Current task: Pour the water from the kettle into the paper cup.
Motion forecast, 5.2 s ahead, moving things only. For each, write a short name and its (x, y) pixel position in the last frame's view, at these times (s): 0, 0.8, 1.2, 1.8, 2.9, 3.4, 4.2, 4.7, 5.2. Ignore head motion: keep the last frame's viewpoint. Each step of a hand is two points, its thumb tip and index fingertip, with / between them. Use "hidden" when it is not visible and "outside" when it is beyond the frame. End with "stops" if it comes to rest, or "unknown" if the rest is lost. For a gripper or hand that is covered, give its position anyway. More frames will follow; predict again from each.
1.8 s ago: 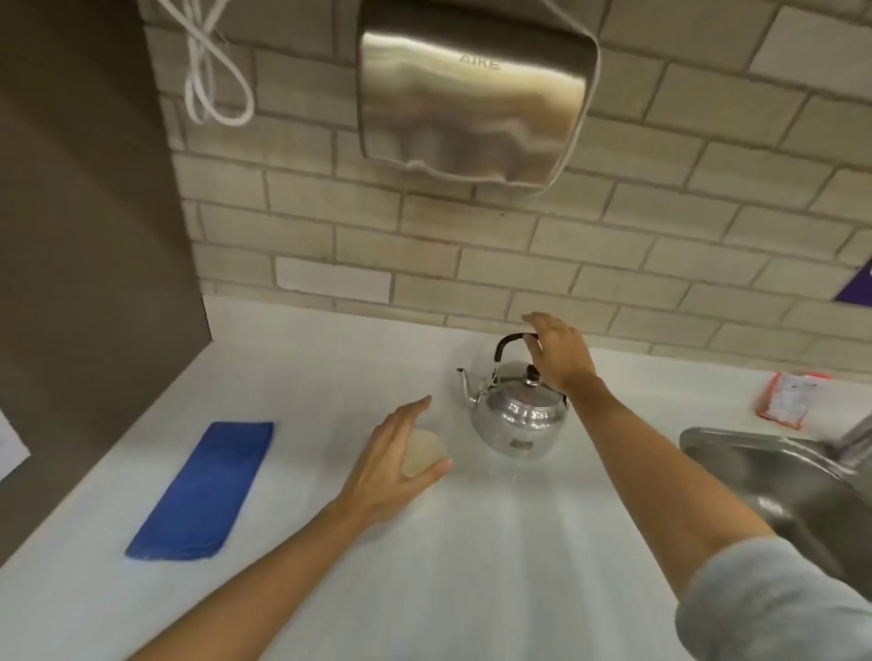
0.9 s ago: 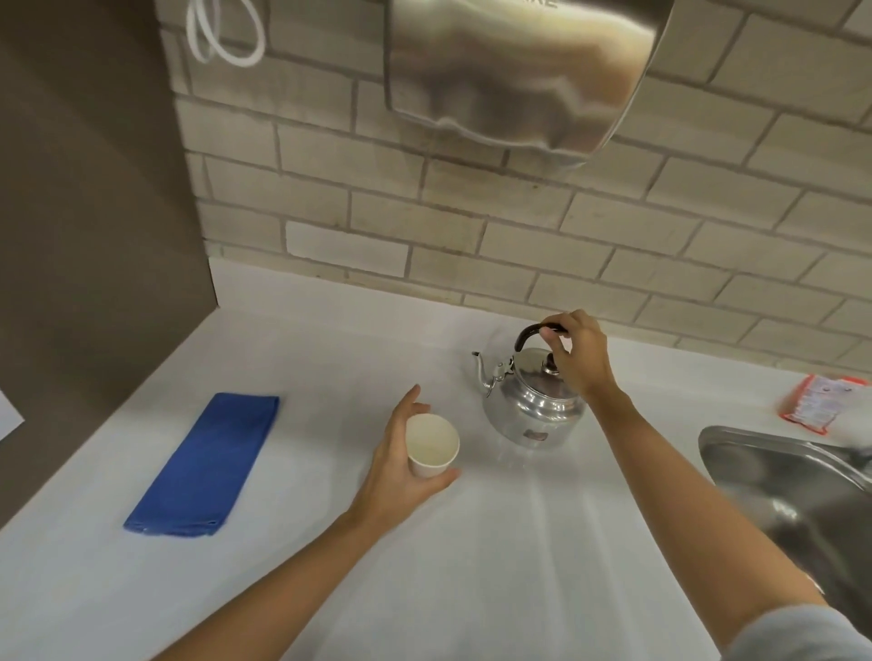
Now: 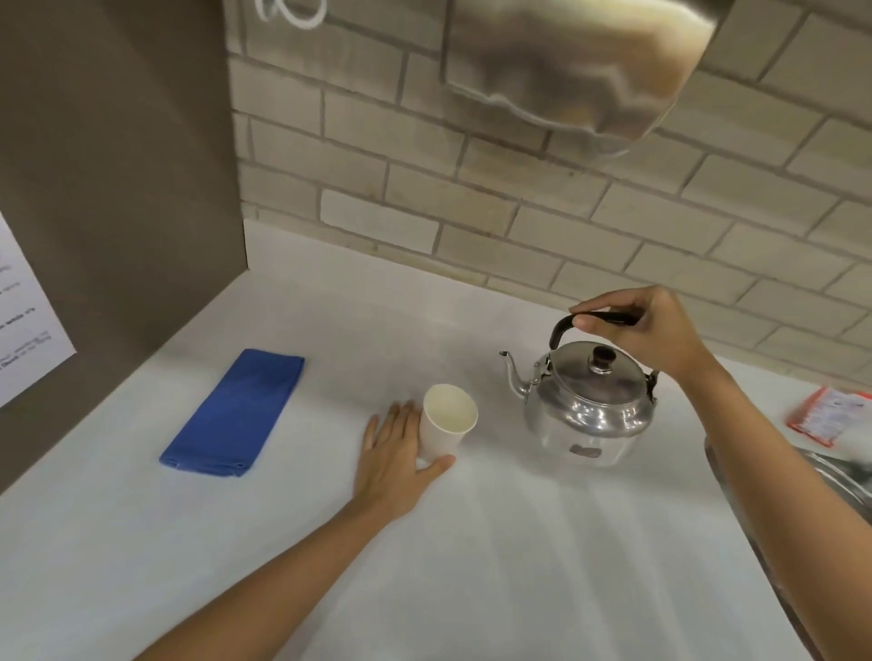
silver metal kettle with black handle: (589, 406) (579, 441) (572, 446) (568, 437) (578, 433) (582, 434) stops
right hand: (573, 319)/(572, 310) (515, 349)/(514, 338) (499, 353)/(502, 343) (494, 349)/(497, 338) (501, 347)/(507, 337) stops

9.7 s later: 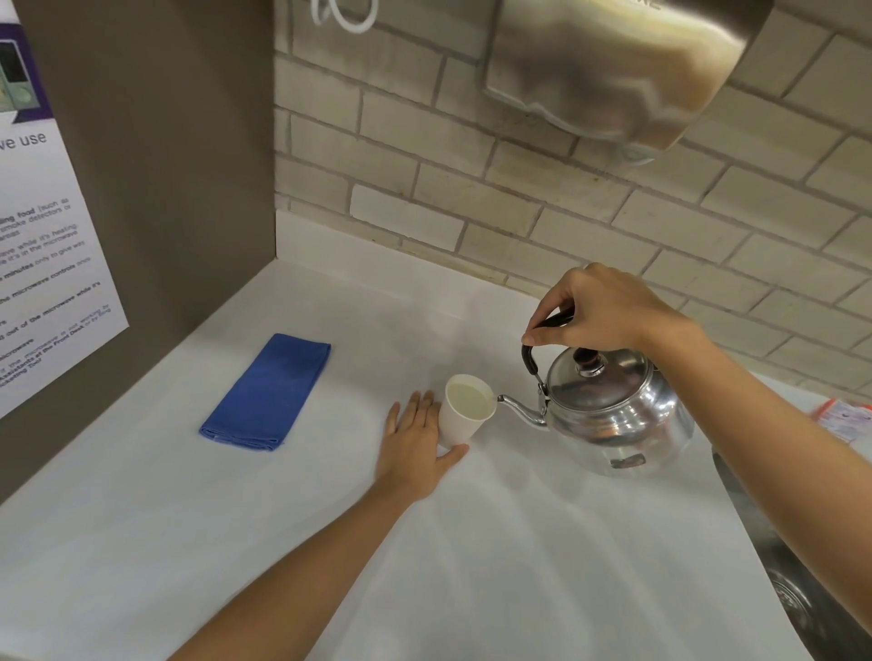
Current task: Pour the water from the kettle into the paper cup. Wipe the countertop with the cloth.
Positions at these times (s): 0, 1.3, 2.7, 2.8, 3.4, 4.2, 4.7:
silver metal kettle with black handle: (617, 409) (609, 407) (563, 373) stops
folded blue cloth: (268, 391) (268, 391) (268, 391) (268, 391) (268, 391) (316, 370) (322, 463)
left hand: (464, 440)/(433, 393) (465, 439)/(434, 393) (466, 439)/(437, 392) (465, 439)/(436, 392) (399, 440)/(391, 403) (233, 447)/(222, 401) (218, 451)/(221, 411)
right hand: (520, 336)/(526, 328) (511, 338)/(517, 330) (575, 306)/(583, 311) (575, 305)/(582, 311) (454, 299)/(456, 282) (291, 347)/(325, 323) (291, 445)/(307, 403)

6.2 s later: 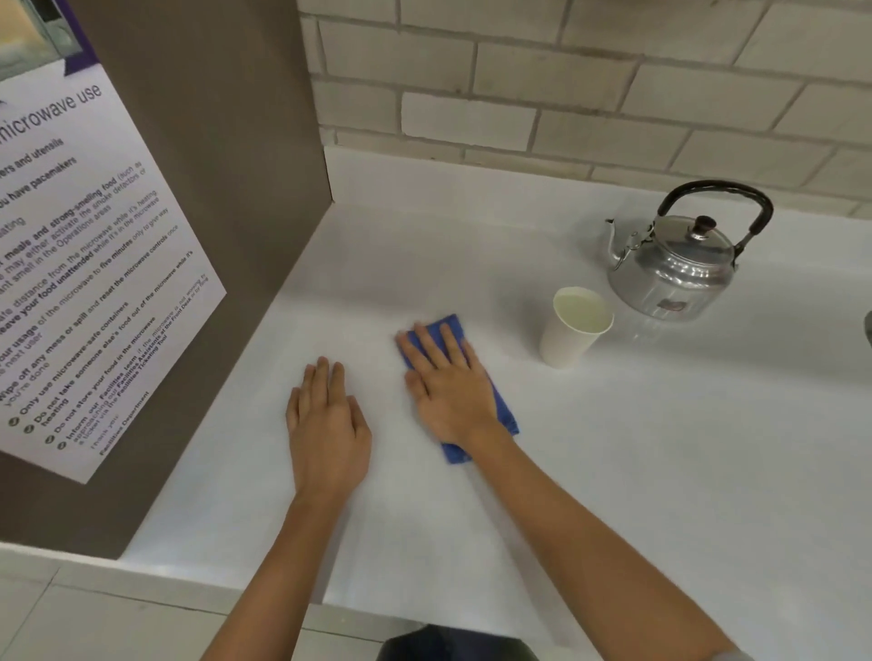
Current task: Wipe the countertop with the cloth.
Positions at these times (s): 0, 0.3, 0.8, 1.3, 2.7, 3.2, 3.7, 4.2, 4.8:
folded blue cloth: (456, 387) (508, 422) (521, 443) (600, 481) (766, 501) (751, 434) (711, 400) (690, 409) (693, 450)
left hand: (341, 401)/(331, 366) (342, 401)/(330, 366) (342, 405)/(332, 371) (475, 440)/(477, 399) (589, 467)/(585, 422) (602, 467)/(594, 421) stops
right hand: (411, 369)/(406, 328) (469, 403)/(458, 360) (480, 417)/(467, 373) (553, 442)/(549, 393) (721, 453)/(728, 409) (715, 395)/(723, 358) (673, 372)/(666, 333) (651, 385)/(636, 348) (647, 427)/(631, 384)

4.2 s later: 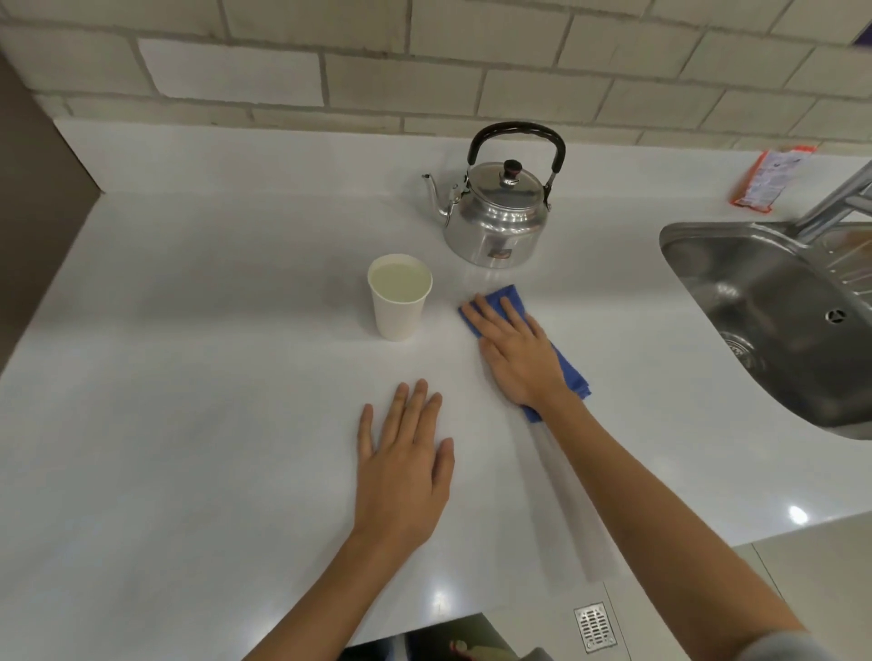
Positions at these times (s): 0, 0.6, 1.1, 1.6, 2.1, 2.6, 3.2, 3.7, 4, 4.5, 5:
folded blue cloth: (525, 352) (528, 391) (482, 313) (553, 326) (483, 448) (450, 448) (325, 290) (356, 263) (358, 264) (262, 282) (188, 345)
left hand: (445, 436)/(434, 391) (445, 436)/(435, 391) (445, 439)/(435, 396) (444, 437)/(436, 392) (421, 409)/(420, 375) (456, 430)/(422, 381) (346, 268)/(331, 237) (385, 247)/(381, 216) (378, 251)/(384, 222) (285, 265)/(269, 232) (209, 322)/(189, 282)
right hand: (488, 337)/(471, 303) (487, 379)/(467, 342) (438, 302)/(426, 272) (525, 304)/(516, 274) (433, 414)/(433, 369) (499, 365)/(488, 336) (486, 360)/(479, 329) (460, 324)/(448, 295) stops

